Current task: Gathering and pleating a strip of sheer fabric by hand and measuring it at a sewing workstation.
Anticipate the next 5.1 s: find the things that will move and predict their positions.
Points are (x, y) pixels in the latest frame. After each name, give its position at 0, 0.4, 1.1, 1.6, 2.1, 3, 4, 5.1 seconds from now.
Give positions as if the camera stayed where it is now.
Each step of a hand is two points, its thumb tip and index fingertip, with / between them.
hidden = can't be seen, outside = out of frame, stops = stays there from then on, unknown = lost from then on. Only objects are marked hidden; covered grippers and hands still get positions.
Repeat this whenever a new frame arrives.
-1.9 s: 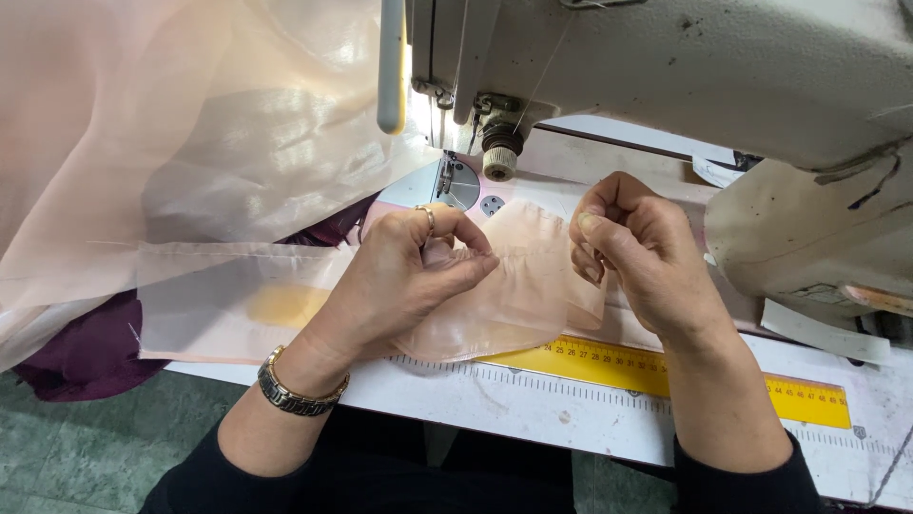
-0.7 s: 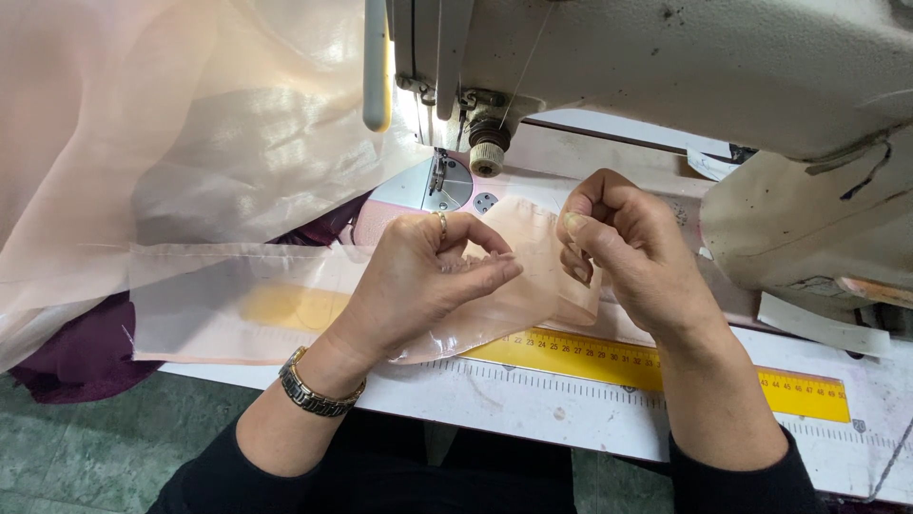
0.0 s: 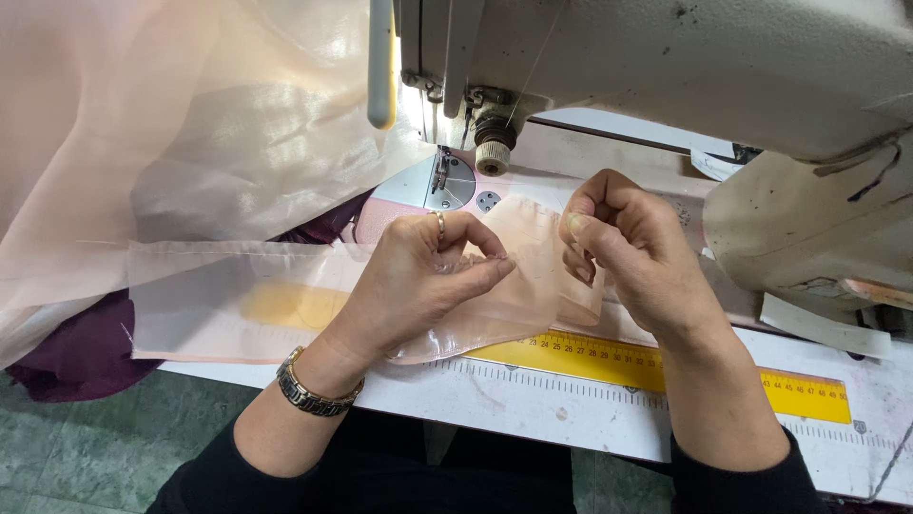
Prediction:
sheer peach fabric strip: (478, 317) (477, 317) (465, 317) (510, 325) (520, 349) (522, 354) (573, 364) (610, 350)
blue seam ripper: hidden hidden hidden (661, 230) (661, 230) (661, 230) (663, 224) (453, 279)
left hand: (511, 263)/(496, 271) (519, 267)/(503, 267) (484, 275)/(476, 252) (397, 275)/(382, 285) (486, 294)/(469, 304) (486, 299)/(466, 317) (477, 285)/(480, 274) (436, 250)/(443, 252)
right hand: (569, 224)/(581, 233) (565, 222)/(579, 235) (606, 223)/(608, 230) (747, 273)/(755, 286) (662, 312)/(671, 229) (518, 329)/(508, 251) (566, 259)/(555, 242) (450, 280)/(441, 264)

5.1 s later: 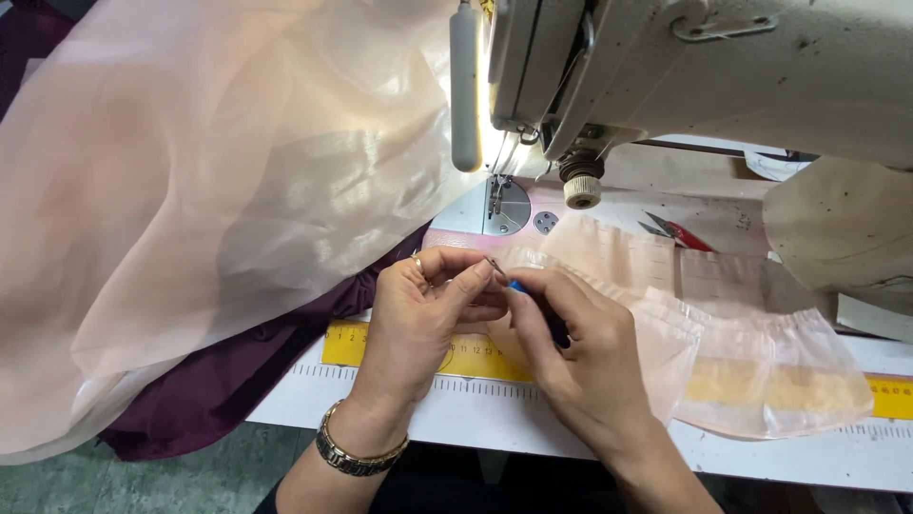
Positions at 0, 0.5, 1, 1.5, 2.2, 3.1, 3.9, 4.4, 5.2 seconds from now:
sheer peach fabric strip: (678, 357) (678, 353) (679, 357) (679, 358) (679, 356) (678, 357) (637, 376) (623, 377) (616, 380)
blue seam ripper: (531, 300) (538, 317) (541, 317) (541, 312) (541, 310) (566, 314) (614, 256) (641, 222) (641, 222)
left hand: (490, 267)/(495, 268) (490, 267)/(494, 265) (493, 269)/(497, 265) (493, 269)/(497, 265) (493, 270)/(498, 265) (499, 275)/(503, 273) (498, 276)/(503, 278) (481, 292)/(463, 250) (488, 274)/(477, 269)
right hand: (514, 298)/(502, 282) (516, 301)/(514, 284) (517, 297)/(518, 283) (517, 295)/(521, 284) (519, 298)/(523, 284) (538, 288)/(529, 259) (570, 259)/(563, 232) (514, 259)/(507, 263) (514, 266)/(509, 271)

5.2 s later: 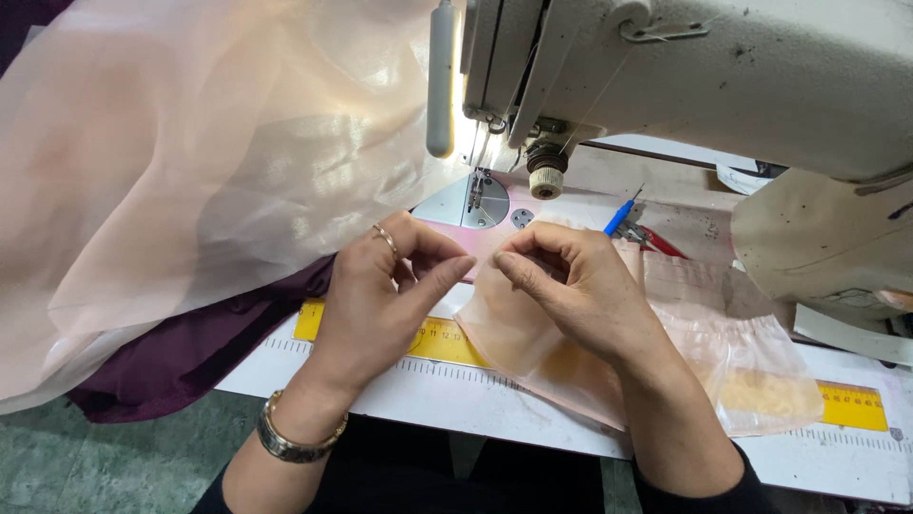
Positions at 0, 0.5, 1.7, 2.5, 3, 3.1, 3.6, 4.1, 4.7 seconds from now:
left hand: (470, 263)/(460, 258) (450, 224)/(446, 233) (465, 246)/(465, 258) (482, 250)/(474, 256) (394, 203)/(383, 210) (360, 178)/(351, 184) (408, 183)/(422, 192) (426, 245)/(441, 205) (438, 208)/(447, 242)
right hand: (497, 258)/(492, 264) (499, 262)/(497, 281) (494, 267)/(494, 281) (496, 261)/(499, 290) (516, 279)/(520, 301) (514, 277)/(517, 295) (509, 281)/(513, 301) (509, 284)/(515, 306) (503, 284)/(487, 275)

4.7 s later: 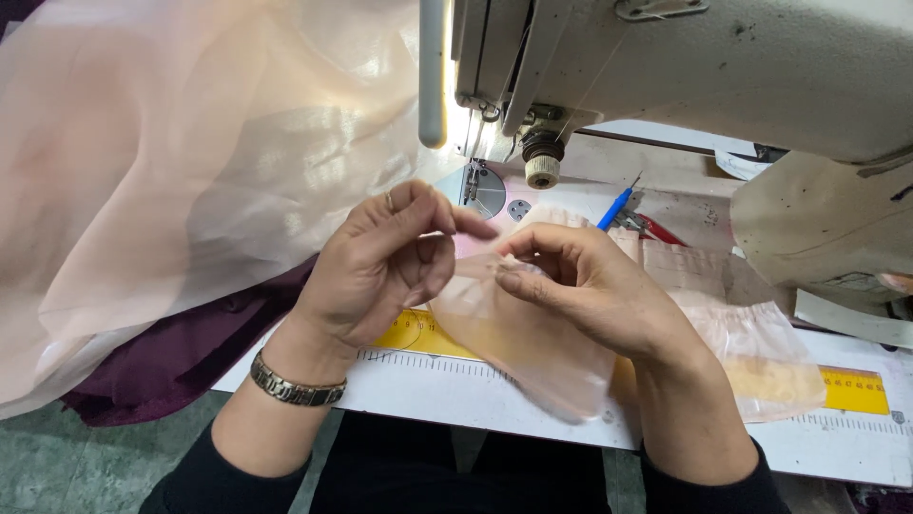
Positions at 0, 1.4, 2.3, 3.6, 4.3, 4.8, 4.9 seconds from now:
sheer peach fabric strip: (578, 364) (577, 358) (571, 354) (584, 377) (593, 390) (584, 392) (583, 392)
left hand: (431, 199)/(441, 234) (451, 214)/(462, 244) (395, 189)/(403, 219) (451, 216)/(463, 249) (444, 211)/(460, 246) (449, 225)/(464, 254) (444, 225)/(460, 257)
right hand: (499, 275)/(482, 267) (494, 264)/(495, 267) (524, 269)/(519, 267) (502, 283)/(491, 273) (512, 265)/(491, 273) (500, 279)/(500, 285) (502, 278)/(498, 289)

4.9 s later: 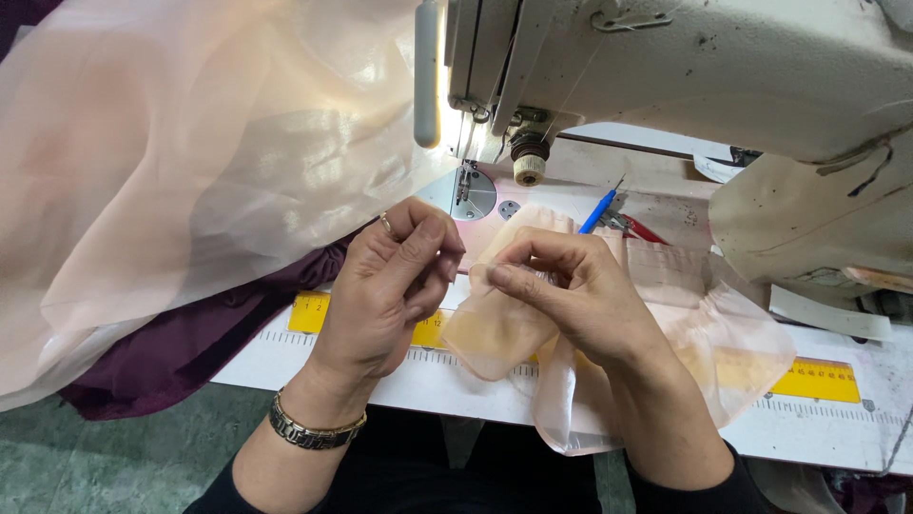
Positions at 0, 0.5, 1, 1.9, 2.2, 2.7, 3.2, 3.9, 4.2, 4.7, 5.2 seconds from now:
sheer peach fabric strip: (568, 378) (570, 380) (587, 376) (582, 378) (589, 372) (592, 359) (571, 364) (567, 356) (565, 356) (562, 359) (552, 360)
left hand: (435, 220)/(450, 250) (415, 217)/(418, 248) (433, 231)/(432, 264) (477, 214)/(474, 249) (461, 188)/(461, 226) (418, 161)/(424, 200) (409, 164)/(418, 202) (410, 172)/(413, 209) (421, 176)/(423, 216) stops
right hand: (490, 272)/(487, 283) (499, 277)/(499, 291) (518, 282)/(526, 299) (496, 282)/(496, 300) (518, 276)/(491, 259) (560, 260)/(552, 254) (479, 273)/(474, 256) (491, 267)/(494, 272) (478, 269)/(480, 256) (478, 265)/(480, 270) (471, 265)/(469, 264)

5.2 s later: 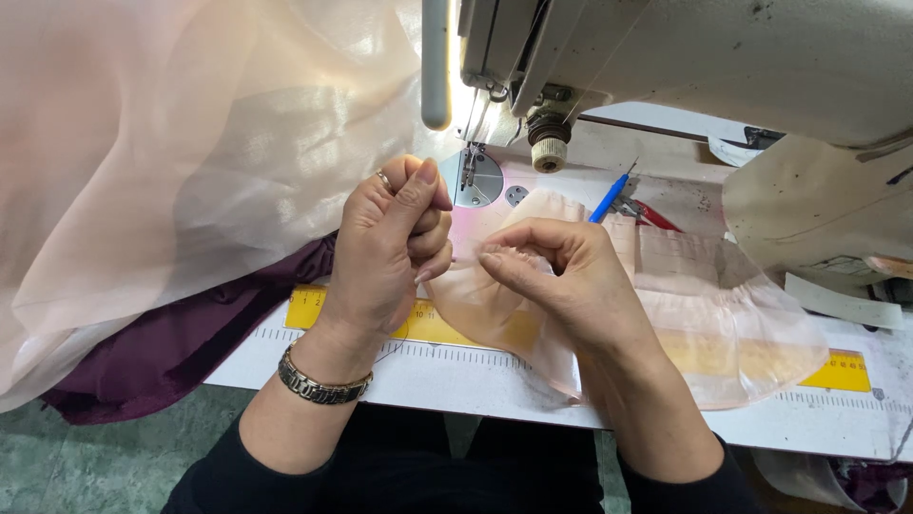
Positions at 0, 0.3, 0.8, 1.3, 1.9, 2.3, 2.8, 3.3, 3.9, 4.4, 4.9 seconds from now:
sheer peach fabric strip: (571, 360) (570, 359) (578, 343) stops
left hand: (431, 166)/(433, 209) (429, 166)/(432, 210) (424, 162)/(439, 206) (421, 161)/(436, 205) (421, 161)/(433, 205) (419, 162)/(431, 203) (417, 160)/(430, 202) stops
right hand: (483, 258)/(479, 256) (490, 260)/(485, 262) (489, 250)/(477, 235) (488, 249)/(473, 239) (486, 250)/(477, 239) (484, 250)/(477, 238) (485, 249)/(485, 251) (486, 252)/(480, 251) (487, 251)/(474, 240) (488, 255)/(481, 256) (486, 257)/(481, 256)

